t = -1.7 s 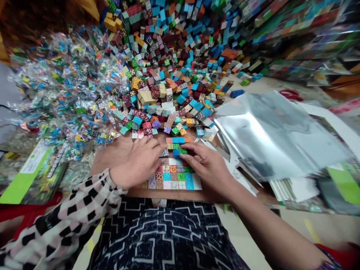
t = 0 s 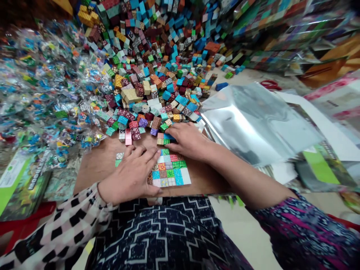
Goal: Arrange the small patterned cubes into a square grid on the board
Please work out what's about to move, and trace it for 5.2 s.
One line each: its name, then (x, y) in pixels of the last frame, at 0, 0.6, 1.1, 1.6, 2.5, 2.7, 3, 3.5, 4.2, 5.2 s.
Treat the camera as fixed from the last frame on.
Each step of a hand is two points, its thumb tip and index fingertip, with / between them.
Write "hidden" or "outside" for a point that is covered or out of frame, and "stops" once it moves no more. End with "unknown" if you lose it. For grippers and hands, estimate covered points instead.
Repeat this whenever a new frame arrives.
grid of patterned cubes: (157, 170) (157, 170) (155, 171) (146, 172) (151, 172) (151, 172) (151, 172) (151, 172) (151, 172) (148, 170)
cluster of orange, blue and green cubes: (164, 139) (166, 138) (166, 138) (166, 139) (166, 146) (165, 147) (165, 148) (166, 148) hidden hidden
left hand: (159, 189)/(160, 152) (159, 187)/(160, 152) (158, 187)/(159, 153) (150, 190)/(154, 155) (156, 187)/(159, 158) (156, 187)/(160, 158) (155, 186)/(160, 158) (163, 188)/(166, 158) (150, 165)/(151, 156) (144, 165)/(147, 145)
right hand: (167, 145)/(166, 136) (179, 147)/(176, 149) (171, 186)/(170, 156) (170, 149)/(169, 139) (172, 150)/(168, 139) (171, 150)/(167, 141) (176, 148)/(168, 142) (178, 147)/(173, 144) (151, 143)/(148, 145) (157, 193)/(157, 147)

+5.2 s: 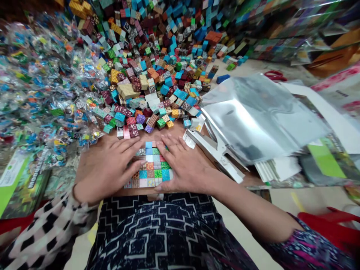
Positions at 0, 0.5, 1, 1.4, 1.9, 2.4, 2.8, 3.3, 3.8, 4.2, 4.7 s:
grid of patterned cubes: (145, 167) (142, 168) (147, 170) (152, 169) stops
purple and brown cube strip: (151, 123) (151, 123) (151, 123) (144, 133) (137, 145) (139, 146) stops
maroon and pale teal cube piece: hidden hidden (132, 129) (133, 129) (126, 131) (127, 133) (127, 132) (122, 132) (124, 141) (129, 144) hidden
left hand: (141, 162)/(145, 142) (134, 177)/(128, 152) (137, 172)/(132, 149) (138, 136)/(130, 122) (124, 137)/(124, 126) (125, 141)/(127, 125) (127, 137)/(125, 126) (125, 136)/(122, 125) (127, 145)/(129, 130) (133, 148)/(135, 137) (125, 144)/(132, 139)
right hand: (155, 190)/(155, 143) (155, 189)/(151, 150) (160, 172)/(155, 140) (149, 129)/(148, 127) (141, 143)/(146, 141) (145, 144)/(146, 144) (137, 128)/(134, 126) (133, 128)/(132, 126) (134, 128)/(135, 128) (136, 131)/(137, 130) (134, 145)/(136, 142)

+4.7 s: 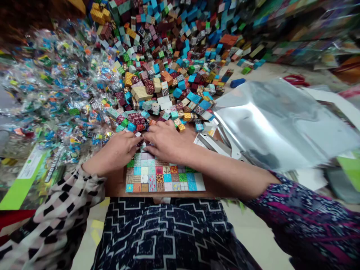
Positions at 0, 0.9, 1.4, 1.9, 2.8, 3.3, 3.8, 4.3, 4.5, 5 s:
pink and red cube strip: hidden hidden (136, 136) (132, 138) (123, 140) (122, 136) (119, 140) stops
left hand: (136, 144)/(142, 140) (136, 145)/(137, 144) (132, 148)/(140, 147) (133, 151)/(134, 141) (121, 145)/(124, 137) (119, 144)/(122, 138) (132, 156)/(134, 144) (149, 172)/(143, 145) (160, 171)/(155, 141) (160, 179)/(156, 141)
right hand: (145, 146)/(147, 144) (145, 147)/(145, 147) (146, 147)/(144, 147) (143, 143)/(144, 145) (131, 141)/(135, 144) (130, 140)/(132, 141) (150, 140)/(151, 141) (180, 138)/(181, 138) (175, 138)/(177, 140) (160, 175)/(159, 143)

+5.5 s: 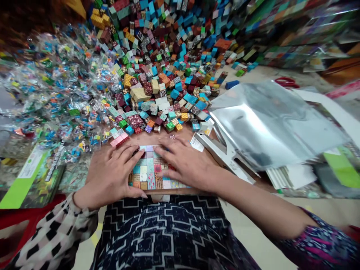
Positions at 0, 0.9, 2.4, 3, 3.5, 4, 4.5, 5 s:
pink and red cube strip: (119, 140) (119, 139) (116, 140) (123, 138) (139, 142) (136, 143) (141, 143) (141, 143)
left hand: (145, 191)/(143, 150) (117, 144)/(113, 144) (113, 143)/(109, 141) (119, 143)/(116, 135) (132, 152)/(134, 146) (133, 149)/(135, 141) (136, 153)/(137, 142) (145, 164)/(142, 147)
right hand: (160, 169)/(157, 146) (172, 136)/(165, 139) (121, 134)/(125, 133) (126, 137)/(131, 127) (147, 133)/(148, 135) (143, 141)/(148, 140) (145, 135)/(140, 134) (141, 138)/(137, 139)

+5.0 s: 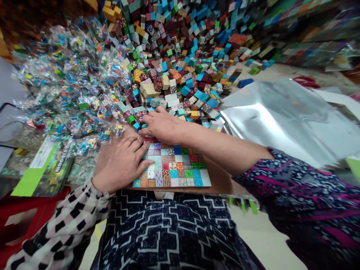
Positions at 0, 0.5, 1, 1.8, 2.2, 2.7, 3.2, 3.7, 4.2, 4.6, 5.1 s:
black and white cube pair: hidden (153, 131) (157, 134) (161, 138) (161, 138) (161, 138) (161, 138) (159, 137) (159, 139) (162, 139) (162, 139)
left hand: (152, 160)/(149, 144) (152, 160)/(150, 142) (153, 160)/(150, 142) (153, 160)/(150, 141) (153, 161)/(149, 142) (153, 161)/(149, 142) (153, 161)/(150, 142) (153, 160)/(150, 142) (153, 160)/(150, 142) (158, 155)/(158, 138) (163, 151)/(163, 135)
right hand: (149, 134)/(144, 136) (153, 131)/(145, 127) (158, 135)/(156, 137) (156, 130)/(154, 132) (175, 135)/(174, 135) (172, 139)/(169, 135) (174, 137)/(173, 140) (160, 138)/(163, 135) (160, 138)/(159, 138) (174, 137)/(170, 138) (179, 135)/(172, 134)

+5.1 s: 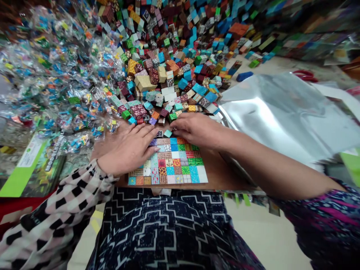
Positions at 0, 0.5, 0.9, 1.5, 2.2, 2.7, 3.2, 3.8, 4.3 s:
green patterned cube: (173, 116) (173, 116) (173, 116) (173, 116) (174, 116) (180, 132) (178, 134) (178, 134) hidden
yellow patterned cube: hidden hidden hidden hidden hidden (185, 118) (187, 121) (191, 134) hidden
left hand: (158, 147)/(159, 131) (160, 150)/(161, 133) (163, 152)/(164, 132) (164, 152)/(166, 134) (163, 151)/(167, 135) (163, 151)/(166, 137) (163, 151)/(167, 137) (163, 151)/(167, 137) (168, 166)/(164, 135)
right hand: (175, 131)/(168, 130) (175, 133)/(172, 133) (173, 134)/(167, 133) (174, 132)/(168, 132) (176, 119)/(176, 115) (185, 133)/(179, 136) (189, 122)/(184, 122) (193, 132)/(183, 132) (171, 165)/(170, 133)

